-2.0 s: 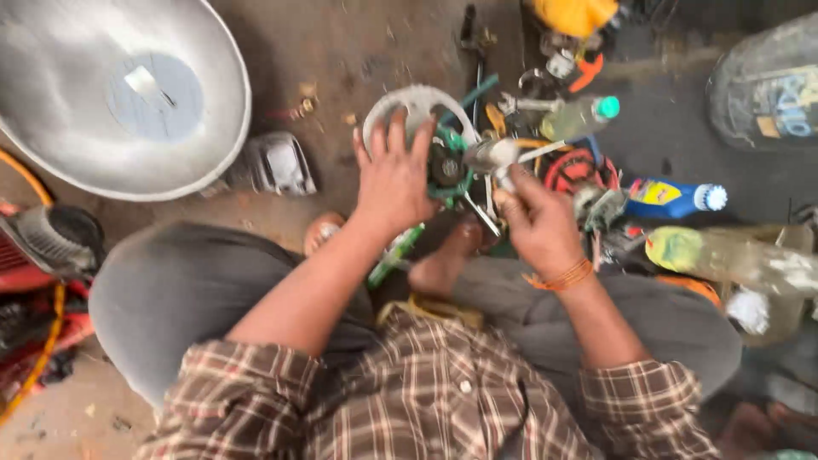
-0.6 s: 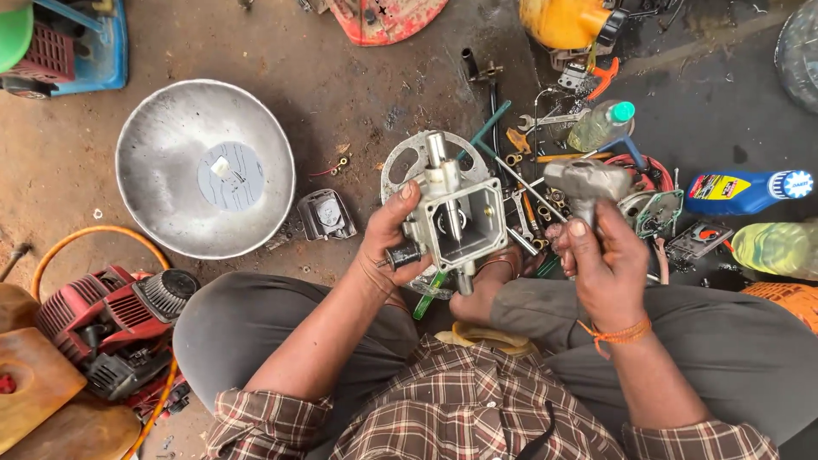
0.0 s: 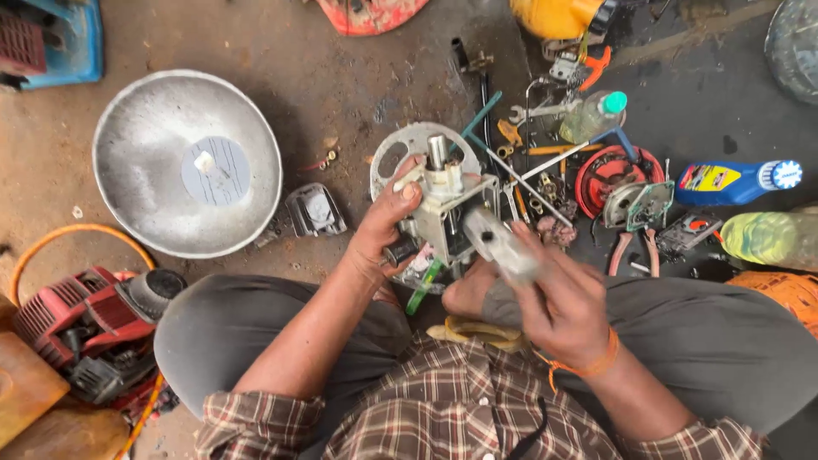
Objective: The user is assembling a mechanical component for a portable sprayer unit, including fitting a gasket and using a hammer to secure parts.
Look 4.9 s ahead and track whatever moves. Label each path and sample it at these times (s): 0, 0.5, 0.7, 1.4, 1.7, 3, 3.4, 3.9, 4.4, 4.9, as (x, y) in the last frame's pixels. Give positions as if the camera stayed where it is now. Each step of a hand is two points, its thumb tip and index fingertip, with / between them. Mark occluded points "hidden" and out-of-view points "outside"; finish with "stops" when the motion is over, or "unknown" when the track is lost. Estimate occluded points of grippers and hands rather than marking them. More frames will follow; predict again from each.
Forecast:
aluminium pump housing with green gasket: (447, 211) (437, 195) (442, 200) (436, 209) (438, 206) (454, 262) (449, 214) (467, 224) (463, 233) (475, 246)
steel hammer: (501, 248) (497, 232) (501, 230) (506, 234) (486, 220) (534, 210) stops
left hand: (411, 191)/(446, 156) (403, 182)/(427, 159) (404, 185)/(432, 172) (402, 191)/(441, 158) (404, 189)/(441, 164) (386, 231)/(469, 207) (379, 201)/(441, 172) (430, 193)/(452, 176) (402, 178)/(449, 192) (438, 211)/(466, 215)
right hand: (508, 272)/(513, 229) (497, 267)/(503, 226) (508, 265)/(518, 248) (499, 268)/(499, 257) (497, 262)/(500, 242) (546, 231)/(555, 214) (523, 217)/(516, 217) (511, 237)/(488, 204) (499, 244)/(485, 218) (521, 244)/(497, 221)

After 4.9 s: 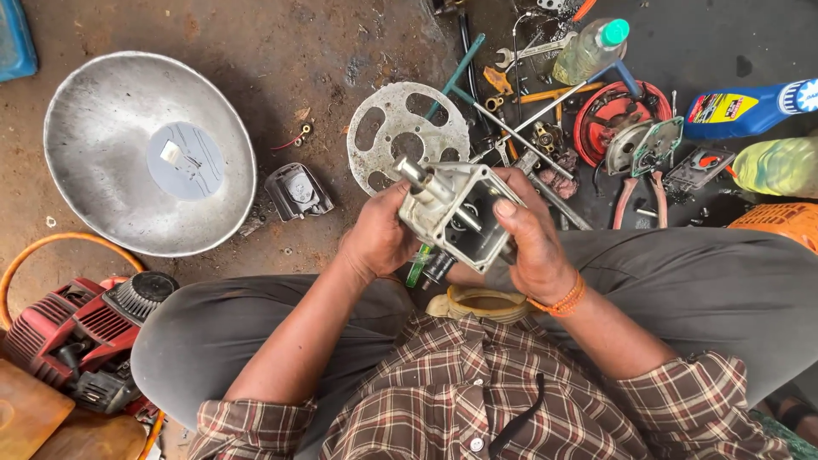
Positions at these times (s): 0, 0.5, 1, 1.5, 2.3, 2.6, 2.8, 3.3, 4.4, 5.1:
aluminium pump housing with green gasket: (458, 213) (456, 234) (452, 247) (454, 267) (473, 203) (445, 171) (404, 149) (412, 156) (400, 163) (401, 151)
steel hammer: (529, 167) (529, 167) (529, 167) (529, 167) (529, 167) (529, 167) (529, 167) (513, 176) (354, 197) (389, 180)
left hand: (415, 178)/(448, 178) (423, 189)/(449, 182) (430, 211)/(447, 199) (442, 221)/(462, 226) (394, 196)/(446, 148) (450, 214)/(409, 133) (421, 178)/(369, 108) (453, 187)/(386, 114) (425, 172)/(410, 135) (427, 172)/(415, 136)
right hand: (504, 210)/(478, 184) (499, 229)/(475, 191) (495, 243)/(474, 195) (477, 271)/(461, 207) (514, 195)/(483, 164) (509, 157)/(470, 150) (515, 128)/(517, 119) (535, 181)/(546, 152) (460, 175)/(458, 160) (471, 167)/(467, 150)

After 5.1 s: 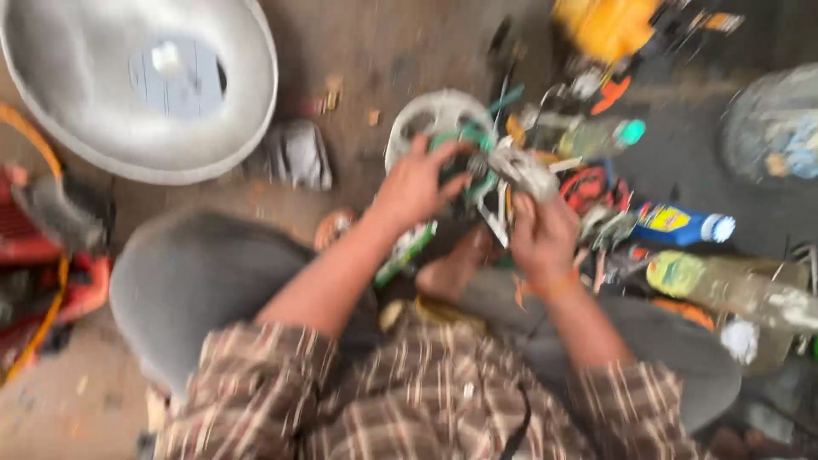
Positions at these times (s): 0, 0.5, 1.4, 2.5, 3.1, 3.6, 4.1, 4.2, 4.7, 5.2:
aluminium pump housing with green gasket: (463, 160) (461, 161) (486, 181) stops
steel hammer: (524, 172) (522, 176) (672, 161) (770, 148) (604, 190) (620, 186) outside (781, 255) (681, 204) (758, 247)
steel socket tube: hidden hidden hidden (530, 225) (485, 143) (497, 161) (515, 172) (517, 172) (493, 167) (487, 167)
left hand: (466, 188)/(470, 153) (465, 188)/(469, 151) (487, 267)/(493, 248) (514, 243)/(511, 230) (481, 157)/(485, 140) (482, 171)/(493, 156) (498, 181)/(507, 170) (493, 182)/(510, 170) (485, 182)/(488, 162) (474, 176)/(481, 161)
right hand: (520, 196)/(519, 181) (519, 195)/(519, 178) (639, 193)/(634, 195) (689, 180)/(678, 175) (574, 225)/(582, 194) (583, 226)/(606, 175) (682, 255)/(681, 265) (625, 246)/(634, 225) (615, 233)/(638, 191) (604, 250)/(612, 234)

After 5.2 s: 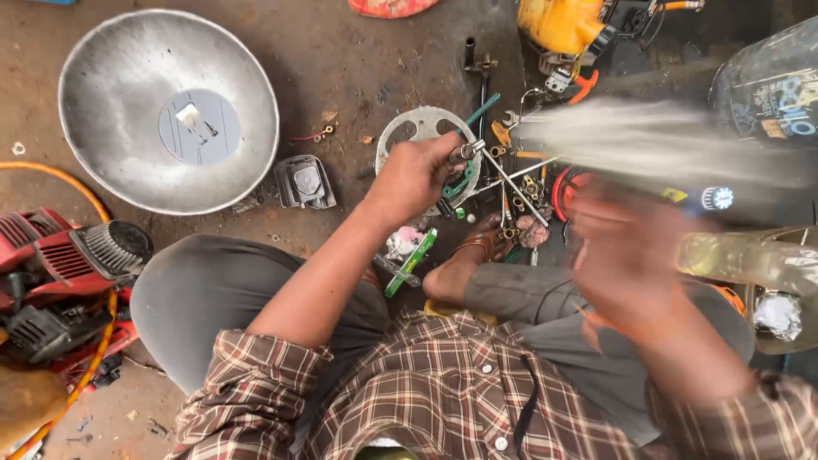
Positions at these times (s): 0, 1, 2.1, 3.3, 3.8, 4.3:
steel hammer: (645, 143) (538, 114) (532, 148) (635, 125) (632, 136) (533, 152)
steel socket tube: (463, 152) (477, 145) (472, 156) (486, 144) (473, 161) (445, 162)
left hand: (452, 163)/(455, 147) (478, 161)/(478, 146) (448, 184)/(467, 159) (479, 163)/(475, 150) (467, 180)/(474, 160) (436, 174)/(449, 153)
right hand: (565, 201)/(570, 185) (546, 176)/(562, 132) (545, 210)/(553, 162) (593, 189)/(587, 174) (595, 211)/(604, 186) (548, 203)/(562, 161)

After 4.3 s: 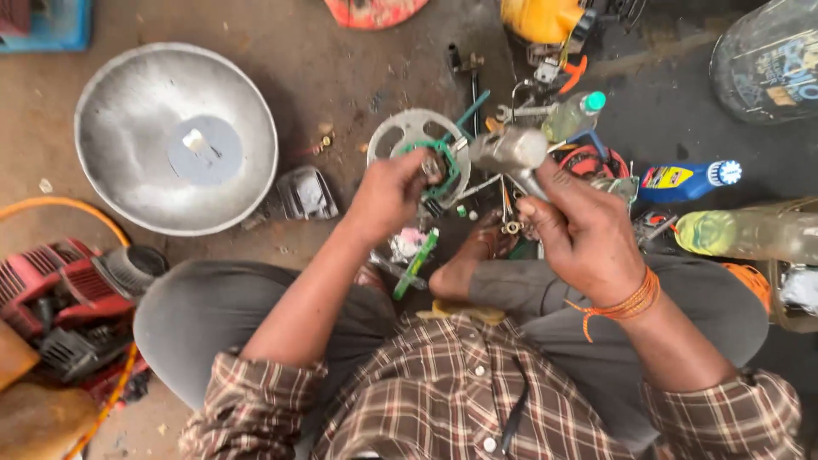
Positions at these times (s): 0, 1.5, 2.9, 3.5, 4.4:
aluminium pump housing with green gasket: (432, 169) hidden (459, 181) (515, 171) (484, 165)
steel socket tube: (431, 166) (475, 154) (409, 150) (507, 281) (436, 181)
left hand: (423, 179)/(433, 157) (449, 175)/(469, 151) (440, 184)/(428, 177) (488, 249)/(492, 234) (466, 185)/(449, 166)

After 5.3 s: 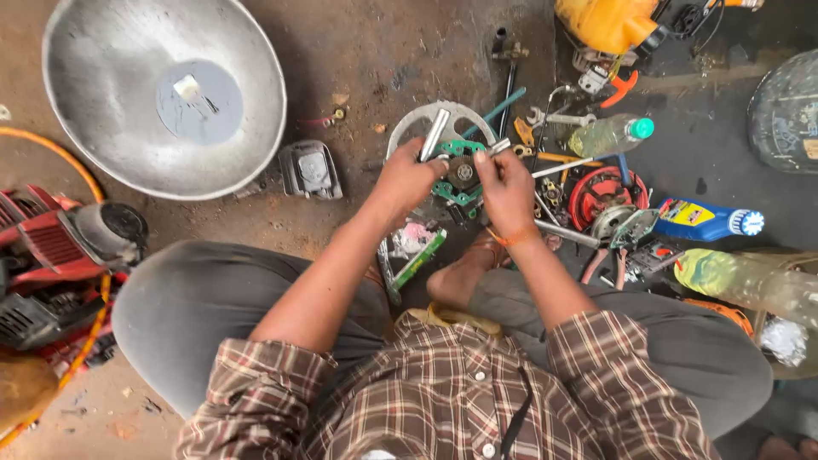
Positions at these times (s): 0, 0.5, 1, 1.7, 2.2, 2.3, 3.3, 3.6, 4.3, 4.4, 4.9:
steel hammer: (537, 224) (537, 224) (537, 224) (513, 213) (538, 158) (575, 139) (621, 145) (551, 131) (581, 157) (559, 177) (574, 167)
steel socket tube: (433, 135) (431, 131) (427, 116) (461, 130) (476, 158) (476, 153) (496, 142) (496, 140) (485, 157) (480, 170) (478, 152)
left hand: (443, 166)/(426, 142) (441, 159)/(427, 139) (432, 132)/(419, 125) (474, 154)/(474, 140) (465, 171)/(472, 149) (464, 168)/(469, 149) (476, 154)/(485, 142) (485, 167)/(505, 146) (458, 186)/(476, 168) (467, 178)/(472, 166) (465, 165)/(470, 154)
right hand: (481, 161)/(490, 175) (478, 163)/(485, 169) (479, 162)/(484, 165) (513, 215)/(517, 195) (554, 197)/(565, 182) (568, 199)/(573, 180) (593, 211)/(624, 163) (560, 209)/(578, 150) (581, 233)/(596, 207) (578, 232)/(593, 210) (577, 237)/(590, 199)

